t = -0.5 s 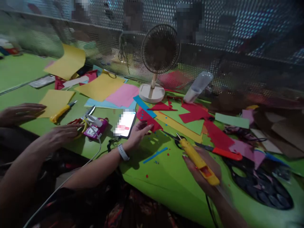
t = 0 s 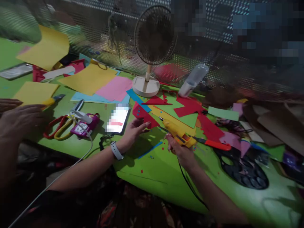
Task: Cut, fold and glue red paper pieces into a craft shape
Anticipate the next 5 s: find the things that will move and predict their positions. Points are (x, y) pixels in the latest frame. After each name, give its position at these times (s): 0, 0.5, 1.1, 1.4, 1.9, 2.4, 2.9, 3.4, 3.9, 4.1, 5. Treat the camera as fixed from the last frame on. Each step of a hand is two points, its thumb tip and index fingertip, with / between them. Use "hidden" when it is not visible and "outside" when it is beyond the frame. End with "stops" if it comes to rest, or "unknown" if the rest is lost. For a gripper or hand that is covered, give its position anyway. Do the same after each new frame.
yellow hot glue gun: (179, 133) (172, 135) (171, 135) (171, 135) (169, 136) (169, 136) (169, 135) (169, 135) (168, 136) (168, 136) (199, 139)
left hand: (149, 124)/(146, 120) (151, 126)/(148, 121) (152, 127)/(151, 123) (152, 127)/(151, 123) (152, 128)/(151, 124) (152, 128)/(151, 123) (152, 128)/(151, 124) (153, 128)/(152, 123) (152, 128)/(152, 123) (152, 128)/(152, 123) (147, 122)/(144, 116)
right hand: (167, 139)/(164, 137) (162, 139)/(160, 138) (161, 138)/(161, 138) (161, 138)/(161, 138) (160, 139)/(162, 139) (160, 139)/(163, 140) (160, 139)/(162, 141) (160, 140)/(162, 140) (160, 140)/(162, 141) (160, 141)/(163, 142) (192, 143)/(197, 140)

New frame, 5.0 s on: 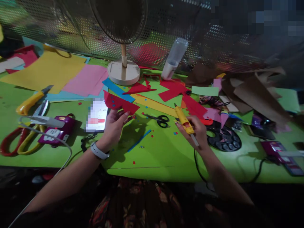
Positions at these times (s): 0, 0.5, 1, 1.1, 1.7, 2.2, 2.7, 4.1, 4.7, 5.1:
red paper piece with blue dots: (121, 104) (118, 103) (116, 103) (116, 102) (117, 103) (128, 110) (122, 105) (130, 111) stops
yellow hot glue gun: (184, 121) (206, 136) (204, 139) stops
left hand: (129, 114)/(125, 108) (126, 111)/(121, 105) (124, 109)/(119, 105) (124, 110)/(119, 105) (125, 110)/(120, 106) (133, 116)/(129, 111) (129, 113)/(125, 107) (136, 119)/(133, 113) stops
right hand: (178, 126)/(182, 122) (204, 142)/(213, 130) (158, 139)/(158, 122) (149, 136)/(150, 120) (144, 130)/(144, 118) (166, 108)/(152, 106) (147, 118)/(150, 106) (142, 119)/(138, 108) (138, 123)/(137, 110) (141, 120)/(138, 109)

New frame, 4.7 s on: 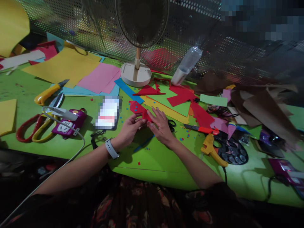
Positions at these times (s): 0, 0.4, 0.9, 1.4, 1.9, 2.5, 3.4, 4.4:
red paper piece with blue dots: (141, 111) (142, 111) (147, 115) (147, 115) (147, 111) (142, 108) stops
yellow hot glue gun: (210, 148) (210, 148) (210, 148) (210, 148) (216, 146) (226, 148) (167, 128) (166, 127)
left hand: (147, 121)/(145, 114) (147, 121)/(145, 115) (152, 126)/(152, 120) (152, 126)/(151, 120) (149, 118)/(145, 113) (145, 115)/(140, 110) (146, 119)/(144, 112) (147, 120)/(145, 113)
right hand: (148, 124)/(147, 111) (151, 121)/(148, 111) (152, 117)/(152, 119) (153, 117)/(154, 120) (211, 149)/(211, 138) (224, 156)/(226, 150) (157, 131)/(159, 131) (156, 131)/(158, 132)

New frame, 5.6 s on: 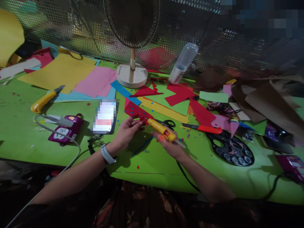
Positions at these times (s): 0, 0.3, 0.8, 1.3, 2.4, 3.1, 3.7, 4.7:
red paper piece with blue dots: (136, 111) (137, 110) (132, 109) (126, 104) (126, 105) (135, 114) (136, 115) (140, 116)
yellow hot glue gun: (162, 130) (161, 130) (180, 135) (219, 152) (220, 154) stops
left hand: (144, 122)/(142, 116) (143, 122)/(142, 116) (139, 118)/(134, 112) (131, 111)/(126, 106) (132, 113)/(128, 108) (142, 122)/(139, 116) (143, 123)/(141, 117) (146, 124)/(145, 121)
right hand: (153, 135)/(157, 136) (154, 134)/(157, 135) (174, 139)/(179, 135) (218, 157)/(229, 146) (149, 122)/(146, 113) (162, 116)/(147, 115) (154, 123)/(145, 114) (152, 121)/(152, 120)

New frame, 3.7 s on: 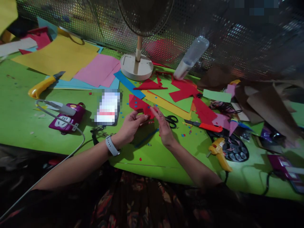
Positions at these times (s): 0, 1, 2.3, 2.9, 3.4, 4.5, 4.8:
red paper piece with blue dots: (141, 107) (145, 108) (145, 108) (145, 108) (146, 108) (149, 106) (145, 106)
left hand: (148, 116)/(146, 110) (151, 117)/(150, 114) (152, 117)/(151, 115) (151, 117)/(150, 115) (152, 118)/(150, 115) (152, 119)/(150, 111) (149, 114)/(145, 109)
right hand: (160, 116)/(151, 107) (157, 114)/(157, 114) (155, 117)/(156, 115) (156, 116)/(156, 115) (156, 116)/(156, 115) (160, 113)/(161, 113) (174, 116)/(171, 113)

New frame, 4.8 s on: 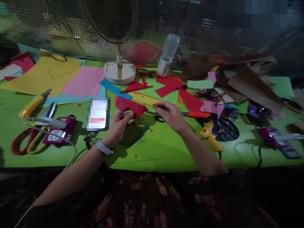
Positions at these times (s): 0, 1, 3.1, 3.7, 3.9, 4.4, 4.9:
red paper piece with blue dots: (130, 106) (129, 107) (130, 105) (129, 105) (129, 105) (128, 105) (121, 101)
yellow hot glue gun: (209, 134) (226, 129) (157, 120) (157, 121) (157, 121) (155, 122) (199, 134)
left hand: (135, 113)/(132, 109) (134, 113)/(132, 108) (136, 114)/(133, 109) (136, 114)/(134, 109) (136, 115)/(134, 110) (137, 115)/(134, 111) (128, 108)/(123, 104)
right hand: (157, 110)/(155, 108) (207, 134)/(209, 128) (149, 127)/(152, 127) (150, 128)/(151, 125) (151, 129)/(150, 126) (150, 127)/(155, 130) (195, 140)/(202, 131)

